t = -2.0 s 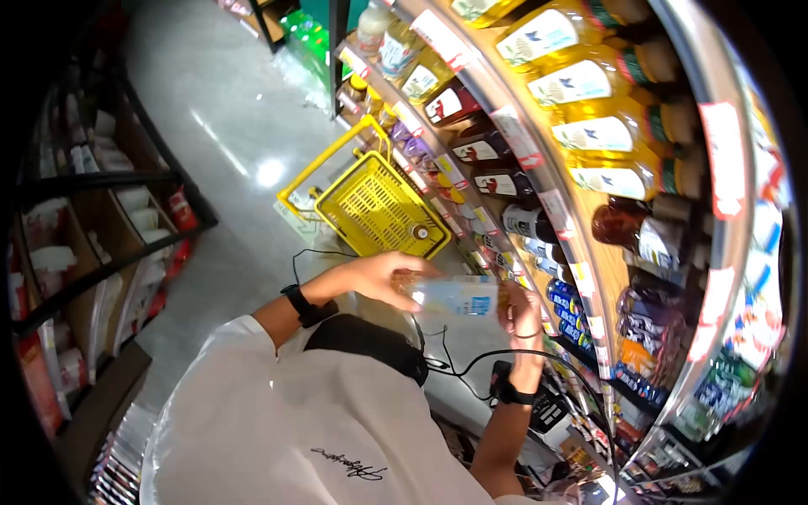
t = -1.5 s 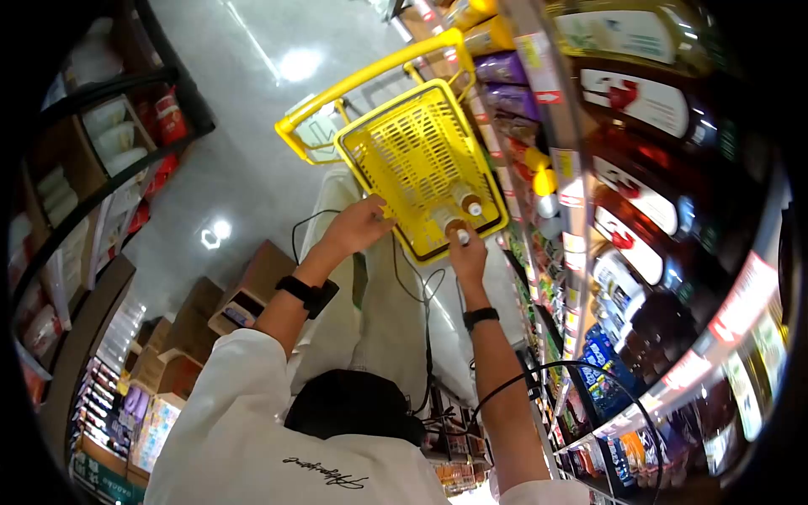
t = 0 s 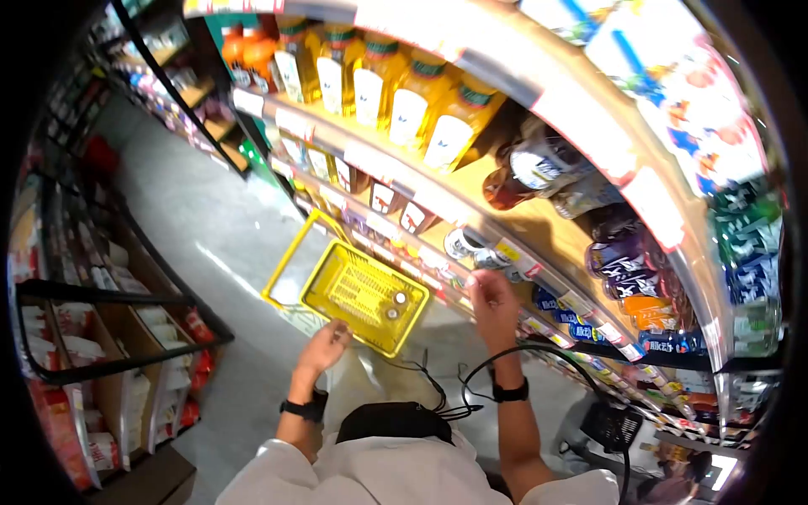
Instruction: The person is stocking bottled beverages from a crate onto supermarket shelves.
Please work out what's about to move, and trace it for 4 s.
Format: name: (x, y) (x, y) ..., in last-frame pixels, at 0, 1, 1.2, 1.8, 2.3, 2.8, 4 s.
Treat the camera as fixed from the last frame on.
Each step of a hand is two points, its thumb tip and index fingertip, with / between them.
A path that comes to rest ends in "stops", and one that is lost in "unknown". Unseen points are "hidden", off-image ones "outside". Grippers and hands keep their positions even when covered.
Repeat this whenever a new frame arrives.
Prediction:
dark brown tea bottle with white cap: (530, 174) (532, 208) (508, 224) (335, 346) (359, 337) (382, 325) (381, 328)
purple-label sports drink bottle: (615, 256) (615, 256) (615, 256) (615, 256) hidden hidden (633, 271)
left hand: (350, 329)/(345, 324) (402, 345)/(392, 329) (402, 341)/(396, 328) (321, 318)/(346, 322) (335, 318)/(344, 326) (303, 322)/(305, 328) (376, 342)/(371, 336)
right hand: (468, 280)/(473, 274) (531, 236)/(549, 233) (511, 262)/(523, 270) (342, 371)/(332, 359) (358, 343)/(350, 325) (380, 329)/(376, 315) (614, 288)/(656, 270)

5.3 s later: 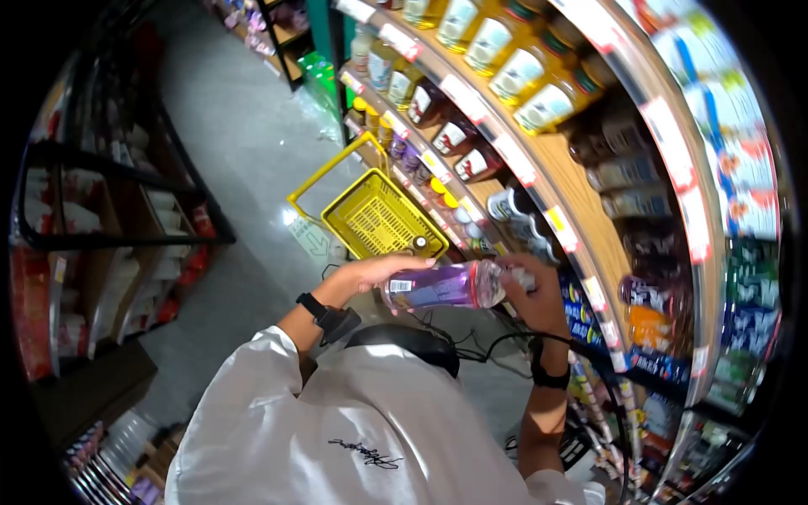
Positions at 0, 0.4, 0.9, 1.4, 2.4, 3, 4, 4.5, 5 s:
purple-label sports drink bottle: (448, 285) (398, 216) (401, 222) (400, 228) stops
purple-label sports drink bottle: (656, 269) hidden hidden hidden (664, 303) (662, 310) (384, 240) (384, 230) (389, 238)
left hand: (429, 253)/(432, 278) (327, 231)/(323, 233) (317, 235)/(319, 240) (325, 241)/(324, 245) (439, 269)/(431, 259) (465, 299)/(461, 285) (369, 225)/(377, 241) (337, 220)/(341, 225) (337, 219)/(340, 224)
right hand: (496, 274)/(500, 252) (412, 222)/(420, 211) (403, 221)/(414, 216) (397, 230)/(410, 221) (642, 309)/(678, 312) (642, 300)/(664, 295) (396, 250)/(402, 229) (384, 237)/(389, 225) (388, 246)/(394, 234)

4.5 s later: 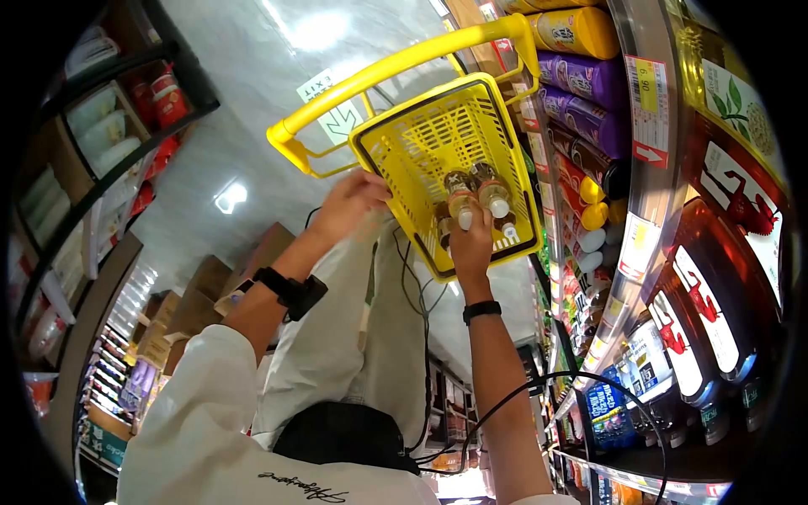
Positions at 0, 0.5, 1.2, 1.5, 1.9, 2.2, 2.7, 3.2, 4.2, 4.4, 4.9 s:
orange-label sports drink bottle: (630, 503) (630, 503) (630, 503) outside (628, 491) outside outside (453, 354) (441, 212) (445, 212) (450, 232)
left hand: (380, 182)/(386, 184) (381, 179)/(384, 182) (453, 402)/(449, 384) (483, 472)/(487, 458) (480, 493)/(483, 478) outside/(507, 502) outside (389, 302)/(395, 295) (351, 191)/(357, 194) (360, 211)/(366, 212) (427, 257)/(412, 238)
right hand: (457, 215)/(474, 196) (457, 223)/(475, 206) (570, 471)/(589, 476) outside outside outside outside (460, 395)/(484, 379) (438, 234)/(446, 223) (440, 234)/(451, 221) (462, 255)/(478, 243)

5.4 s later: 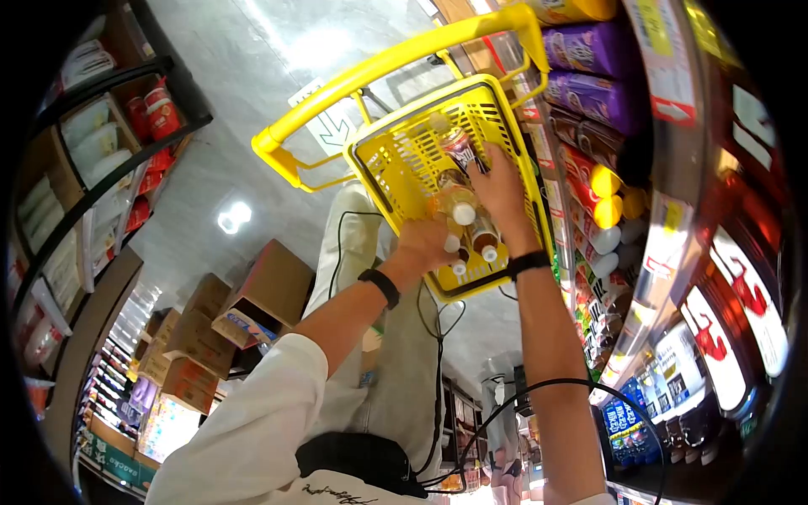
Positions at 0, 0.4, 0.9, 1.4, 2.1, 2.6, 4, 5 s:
purple-label sports drink bottle: (458, 146) (454, 138) (463, 144) (454, 135) (440, 142) (441, 132) (448, 137) (448, 137)
purple-label sports drink bottle: (457, 198) (457, 198) (457, 198) (457, 198) (455, 186) (479, 151) (476, 159) (476, 159)
orange-label sports drink bottle: (439, 220) (428, 199) (413, 146) (404, 148) (408, 140) hidden (401, 156) (401, 156)
left hand: (458, 257)/(436, 217) (436, 231)/(422, 190) (419, 168)/(396, 136) (408, 175)/(392, 142) (451, 163)/(452, 133) (454, 147)/(439, 126) (462, 463)/(466, 443) outside
right hand: (471, 160)/(482, 143) (447, 147)/(462, 122) (460, 156)/(481, 128) (454, 151)/(468, 117) (452, 182)/(469, 145) (477, 166)/(493, 150) outside outside

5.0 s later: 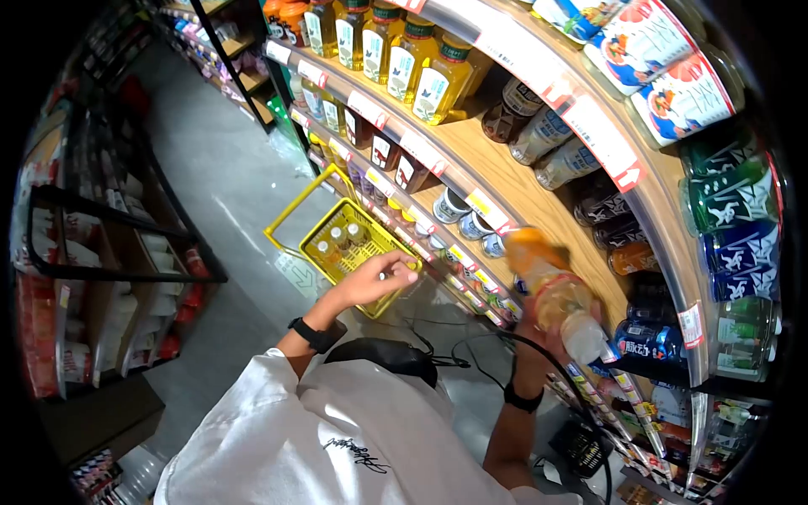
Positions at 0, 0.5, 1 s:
orange-label sports drink bottle: (553, 288) (348, 271) (328, 244)
left hand: (409, 271)/(415, 263) (342, 259)/(348, 279) (309, 255)/(305, 257)
right hand: (528, 305)/(585, 294) (352, 269)/(366, 240) (332, 259)/(337, 244)

